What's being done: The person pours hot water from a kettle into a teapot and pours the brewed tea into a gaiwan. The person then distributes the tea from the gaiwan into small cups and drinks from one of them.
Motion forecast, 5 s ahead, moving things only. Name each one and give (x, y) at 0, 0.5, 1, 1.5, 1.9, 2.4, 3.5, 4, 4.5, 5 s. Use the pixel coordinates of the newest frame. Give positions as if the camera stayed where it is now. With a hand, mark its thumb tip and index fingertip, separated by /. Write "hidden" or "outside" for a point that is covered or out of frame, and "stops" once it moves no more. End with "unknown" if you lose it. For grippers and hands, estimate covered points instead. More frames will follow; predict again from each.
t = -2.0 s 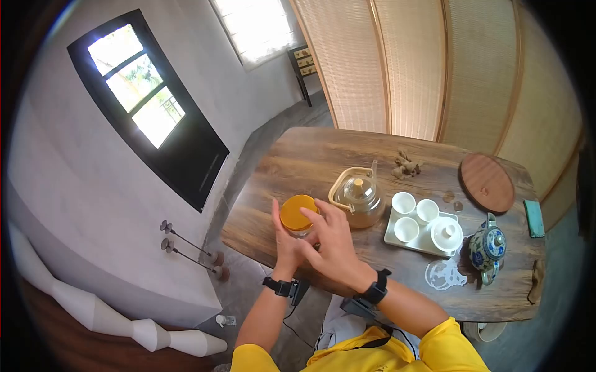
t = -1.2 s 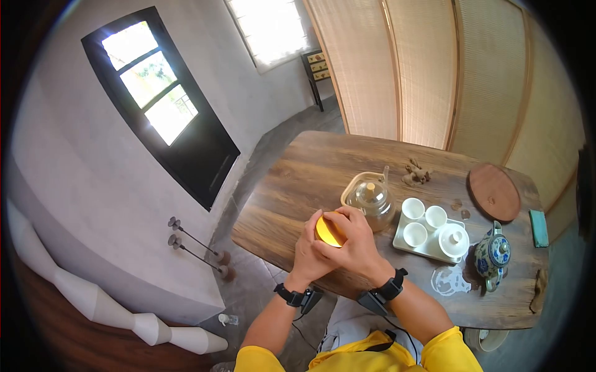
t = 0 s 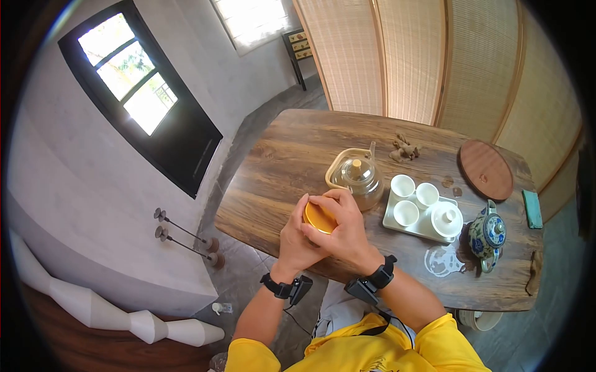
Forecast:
clear tea jar: (316, 232) (312, 242) (314, 239) (316, 236) (318, 233) (309, 222) (298, 226) (293, 232) (299, 237) (293, 234)
gold jar lid: (320, 216) (320, 224) (322, 217) (320, 220) (327, 205) (334, 226) (327, 226) stops
left hand: (335, 238)/(303, 196) (329, 256)/(310, 199) (336, 234)/(307, 200) (334, 237)/(310, 197) (335, 251)/(311, 202) (323, 244)/(295, 198) (318, 244)/(284, 206) (304, 258)/(270, 231) (308, 264)/(268, 228) (299, 242)/(277, 212)
right hand: (307, 226)/(316, 198) (313, 245)/(305, 213) (307, 227)/(316, 199) (307, 220)/(315, 197) (315, 209)/(317, 194) (343, 201)/(333, 202) (322, 235)/(331, 205) (300, 243)/(309, 202) (296, 249)/(311, 207) (318, 256)/(302, 237)

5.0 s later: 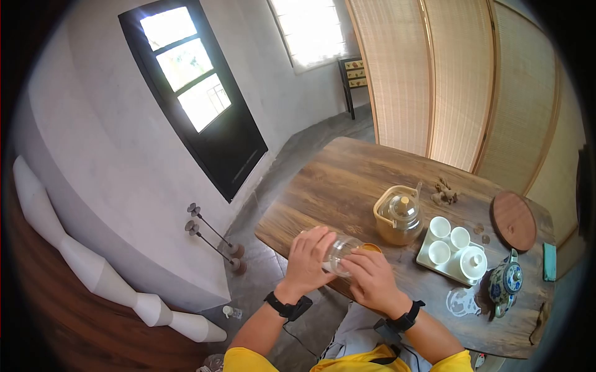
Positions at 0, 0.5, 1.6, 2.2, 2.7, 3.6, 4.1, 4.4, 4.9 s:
clear tea jar: (339, 255) (341, 246) (326, 236) (327, 237) (334, 241) (339, 240) (352, 245) stops
gold jar lid: (371, 250) (371, 250) (362, 257) (360, 245) (353, 218) (344, 220) (333, 224) (332, 229) (317, 222)
left hand: (341, 263)/(330, 232) (343, 268)/(359, 243) (339, 256)/(315, 220) (337, 258)/(317, 221) (347, 260)/(330, 222) (327, 240)/(326, 227) (332, 245)/(327, 212) (340, 243)/(337, 208) (333, 234)/(315, 204)
right hand: (356, 279)/(348, 259) (345, 279)/(337, 258) (363, 258)/(364, 251) (353, 257)/(360, 227) (338, 229)/(365, 205) (335, 235)/(349, 208) (329, 241)/(338, 209) (331, 235)/(339, 205) (346, 231)/(339, 225)

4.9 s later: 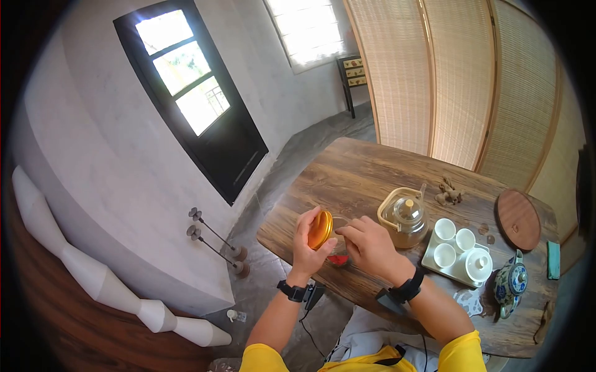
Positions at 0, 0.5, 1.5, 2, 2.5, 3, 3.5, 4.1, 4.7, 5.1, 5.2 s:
gold jar lid: (320, 229) (345, 241) (345, 240) (351, 231) (352, 232) (342, 221) stops
blue and white porcelain teapot lid: (519, 278) (519, 278) (519, 278) (519, 278) (519, 278) (519, 278) (519, 278) (522, 279) (509, 274) (498, 291) (495, 296)
left hand: (337, 240)/(318, 209) (359, 256)/(350, 221) (360, 253)/(348, 220) (364, 246)/(355, 213) (362, 242)/(360, 214) (352, 232)/(351, 202) (504, 274)/(508, 266) (524, 275)/(524, 265) (510, 274)/(510, 264) (496, 294)/(499, 283) (493, 298)/(497, 288)
right hand: (350, 237)/(343, 231) (358, 247)/(356, 239) (363, 237)/(361, 233) (385, 223)/(383, 220) (393, 239)/(390, 236) (416, 255)/(411, 251) (518, 287)/(517, 283) (534, 280)/(532, 278) (525, 283)/(527, 278) stops

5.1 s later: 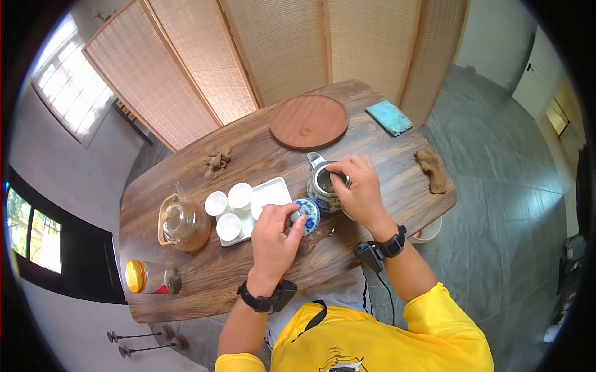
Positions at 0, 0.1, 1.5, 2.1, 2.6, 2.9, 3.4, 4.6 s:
blue and white porcelain teapot lid: (304, 216) (308, 220) (314, 230) stops
glass kettle with bamboo handle: (184, 224) (184, 224) (184, 224) (184, 223) (183, 224) (182, 225) (174, 227) (280, 213)
left hand: (303, 220)/(296, 209) (307, 224)/(300, 213) (208, 242)/(208, 237) (163, 237)/(157, 235) (158, 221)/(164, 227) (157, 217)/(162, 223) (133, 212)/(142, 223) (255, 163)/(251, 176)
right hand: (337, 177)/(332, 169) (337, 179)/(331, 172) (332, 183)/(329, 170) (325, 184)/(321, 172) (331, 192)/(328, 183) (312, 204)/(308, 195) (222, 241)/(203, 220) (261, 250)/(272, 199)

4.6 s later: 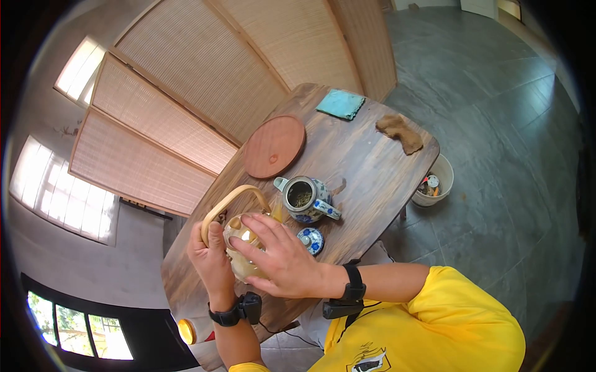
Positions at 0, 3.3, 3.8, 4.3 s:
left hand: (213, 221)/(220, 228) (223, 209)/(226, 221) stops

